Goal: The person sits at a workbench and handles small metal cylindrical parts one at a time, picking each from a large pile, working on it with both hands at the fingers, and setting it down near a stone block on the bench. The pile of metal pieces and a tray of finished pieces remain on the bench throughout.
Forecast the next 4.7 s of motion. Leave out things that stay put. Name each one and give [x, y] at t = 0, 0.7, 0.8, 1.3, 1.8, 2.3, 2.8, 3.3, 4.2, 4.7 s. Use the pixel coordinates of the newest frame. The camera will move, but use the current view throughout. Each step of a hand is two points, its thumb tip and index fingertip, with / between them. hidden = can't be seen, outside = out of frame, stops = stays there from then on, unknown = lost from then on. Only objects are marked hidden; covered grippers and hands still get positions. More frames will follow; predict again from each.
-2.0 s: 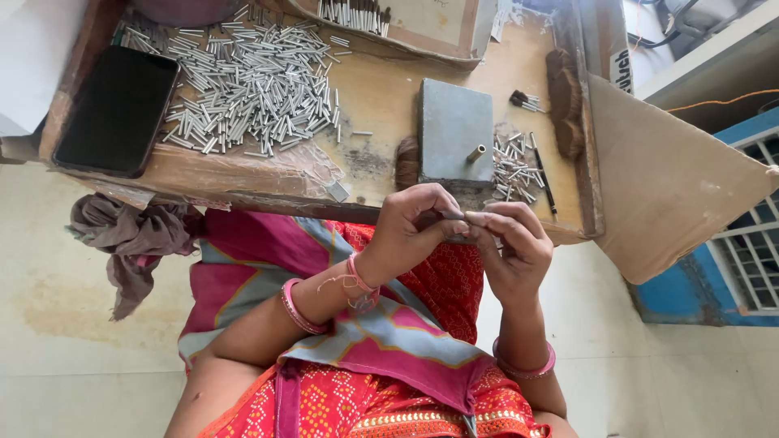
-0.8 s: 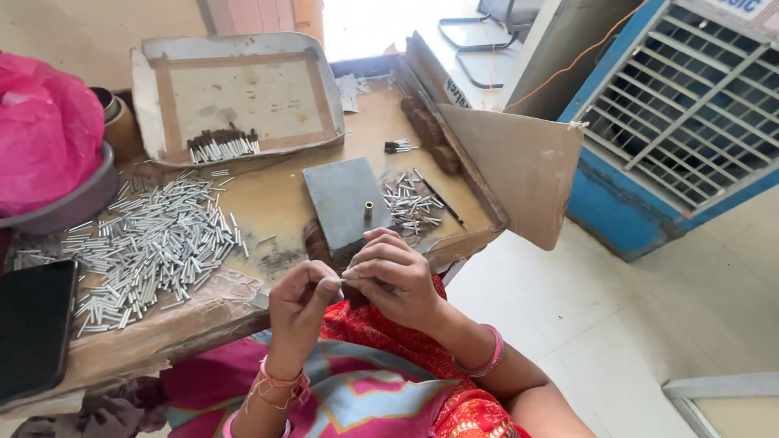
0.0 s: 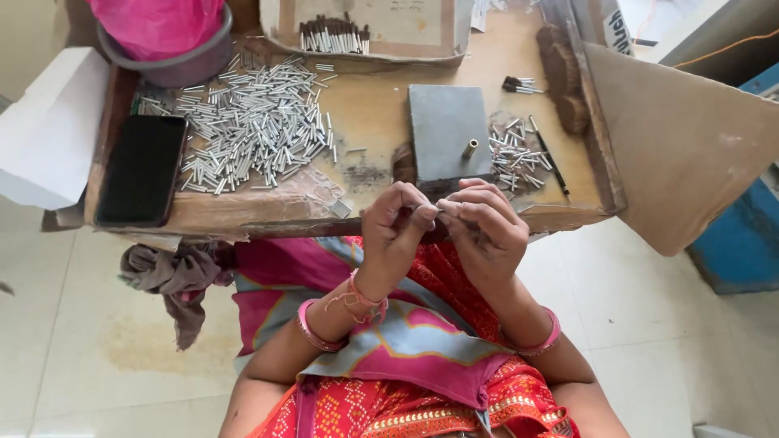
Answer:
small silver metal tube: [436, 208] [455, 171] [421, 189] hidden hidden hidden [421, 202] [417, 208] hidden hidden
left hand: [432, 207]/[425, 213] [409, 179]/[402, 156] [404, 141]/[402, 136] [375, 166]/[378, 156] [386, 174]/[387, 167] [378, 178]/[381, 146] [405, 219]/[414, 199] [414, 205]/[409, 204] [379, 180]/[380, 168] [418, 222]/[422, 207]
right hand: [439, 214]/[444, 206] [461, 167]/[460, 168] [424, 192]/[424, 190] [394, 176]/[391, 171] [414, 161]/[414, 157] [404, 224]/[400, 213] [433, 210]/[428, 205] [417, 221]/[424, 201] [431, 205]/[432, 204] [454, 209]/[444, 209]

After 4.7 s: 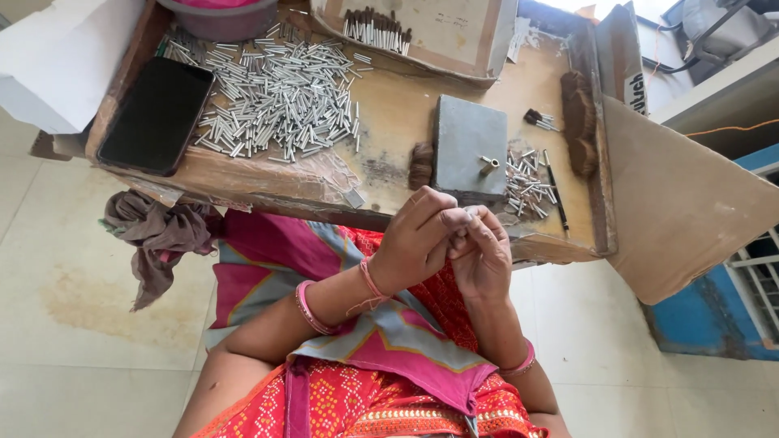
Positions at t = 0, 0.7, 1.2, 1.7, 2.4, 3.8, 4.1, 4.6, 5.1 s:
small silver metal tube: hidden [464, 228] [467, 232] [465, 232] [471, 239] [477, 257] [493, 215] [465, 184] [464, 190]
left hand: [453, 224]/[463, 210] [456, 232]/[449, 226] [458, 239]/[449, 232] [458, 236]/[451, 229] [463, 245]/[456, 236] [471, 266]/[458, 256] [460, 237]/[478, 202] [447, 141]/[441, 138] [414, 150]/[410, 147]
right hand: [479, 219]/[470, 216] [487, 239]/[485, 233] [472, 239]/[475, 235] [476, 242]/[479, 230] [476, 246]/[486, 238] [482, 271]/[484, 262] [507, 229]/[506, 220] [463, 186]/[462, 180] [432, 176]/[433, 171]

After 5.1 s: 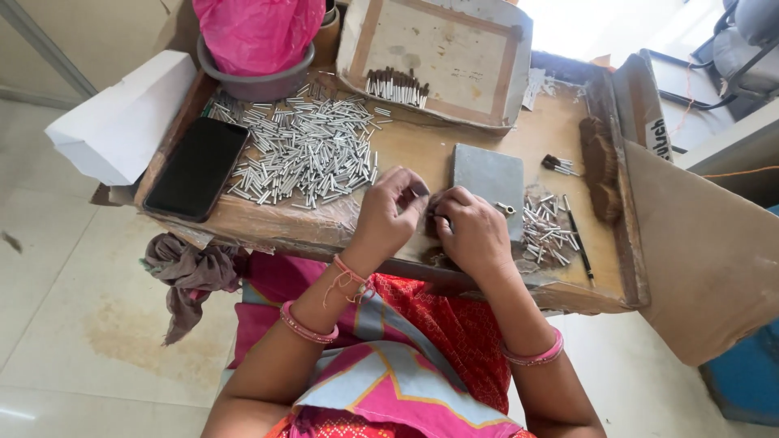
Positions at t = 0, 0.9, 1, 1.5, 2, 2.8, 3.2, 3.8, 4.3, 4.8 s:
small silver metal tube: [465, 233] [464, 243] [463, 244] [451, 262] hidden hidden hidden hidden hidden hidden
left hand: [422, 193]/[417, 190] [440, 240]/[454, 198] [453, 270]/[468, 232] [448, 268]/[445, 269] [352, 207]/[362, 202] [455, 280]/[470, 262] [464, 290]/[471, 272] [464, 286]/[454, 281] [462, 286]/[454, 278] [467, 286]/[459, 285]
right hand: [440, 217]/[440, 212] [474, 230]/[470, 227] [473, 249]/[466, 246] [451, 279]/[464, 263] [473, 266]/[470, 262] [485, 269]/[478, 266] [477, 286]/[473, 275] [487, 285]/[485, 280] [469, 287]/[480, 264] [476, 290]/[484, 278]

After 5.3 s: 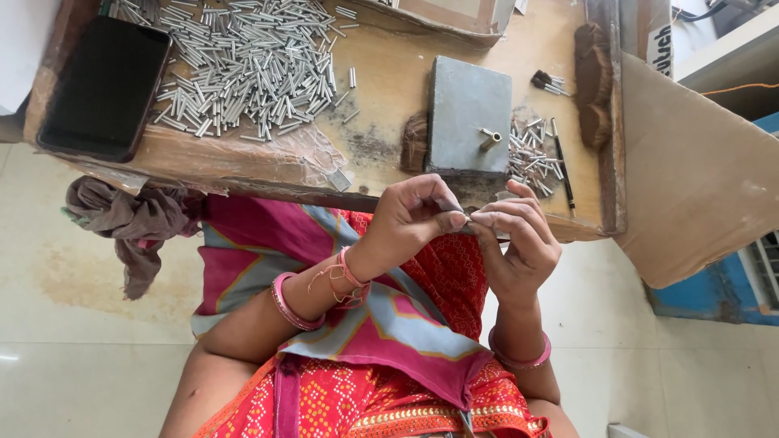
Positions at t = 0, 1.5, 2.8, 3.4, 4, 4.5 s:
small silver metal tube: [469, 220] [466, 225] hidden hidden hidden [449, 190]
left hand: [462, 219]/[451, 216] [462, 227]/[446, 224] [399, 77]/[419, 91] [412, 134]/[412, 125] [444, 184]/[450, 181] [447, 187]/[445, 193]
right hand: [468, 219]/[480, 217] [466, 229]/[477, 224] [421, 139]/[422, 130] [424, 140]/[424, 131] [464, 188]/[456, 184] [455, 198]/[458, 188]

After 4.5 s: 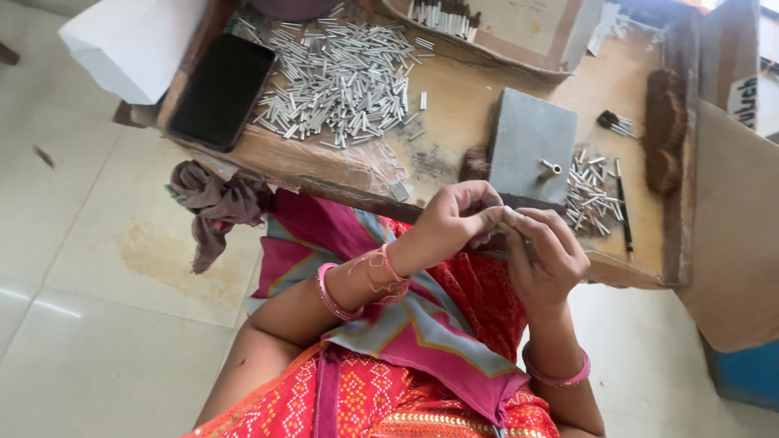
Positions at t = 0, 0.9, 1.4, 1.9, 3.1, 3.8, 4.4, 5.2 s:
small silver metal tube: [416, 135] [529, 214] [526, 226] [523, 238] [527, 240] stops
left hand: [501, 211]/[498, 216] [511, 214]/[521, 202] [514, 242]/[526, 224] [512, 239]/[504, 232] [514, 238]/[509, 235] [516, 246]/[509, 244] [523, 248]/[512, 244] [527, 254]/[510, 240]
right hand: [509, 221]/[514, 212] [540, 218]/[536, 214] [528, 245]/[523, 226] [540, 246]/[538, 239] [530, 247]/[541, 232] [530, 246]/[544, 240] [527, 250]/[542, 246] [527, 259]/[524, 252]

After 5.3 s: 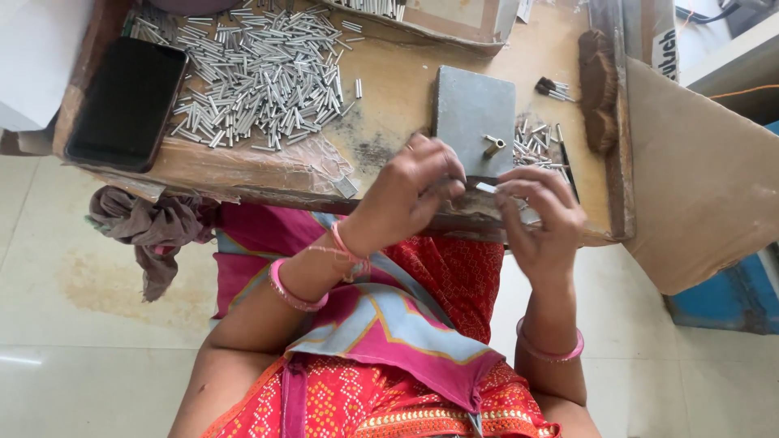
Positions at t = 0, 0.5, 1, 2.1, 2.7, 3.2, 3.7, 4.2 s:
small silver metal tube: [486, 187] [458, 152] hidden [455, 176] hidden hidden hidden hidden
left hand: [465, 196]/[456, 185] [454, 111]/[447, 108] [407, 151]/[412, 133] [448, 176]/[445, 178] [370, 84]/[376, 81] [375, 129]/[391, 120] [370, 140]/[385, 123] [455, 185]/[462, 177]
right hand: [501, 193]/[502, 186] [465, 153]/[465, 147] [428, 153]/[428, 146] [455, 195]/[467, 170] [465, 187]/[466, 184] [462, 184]/[463, 181] [464, 188]/[465, 185] [484, 181]/[477, 179]

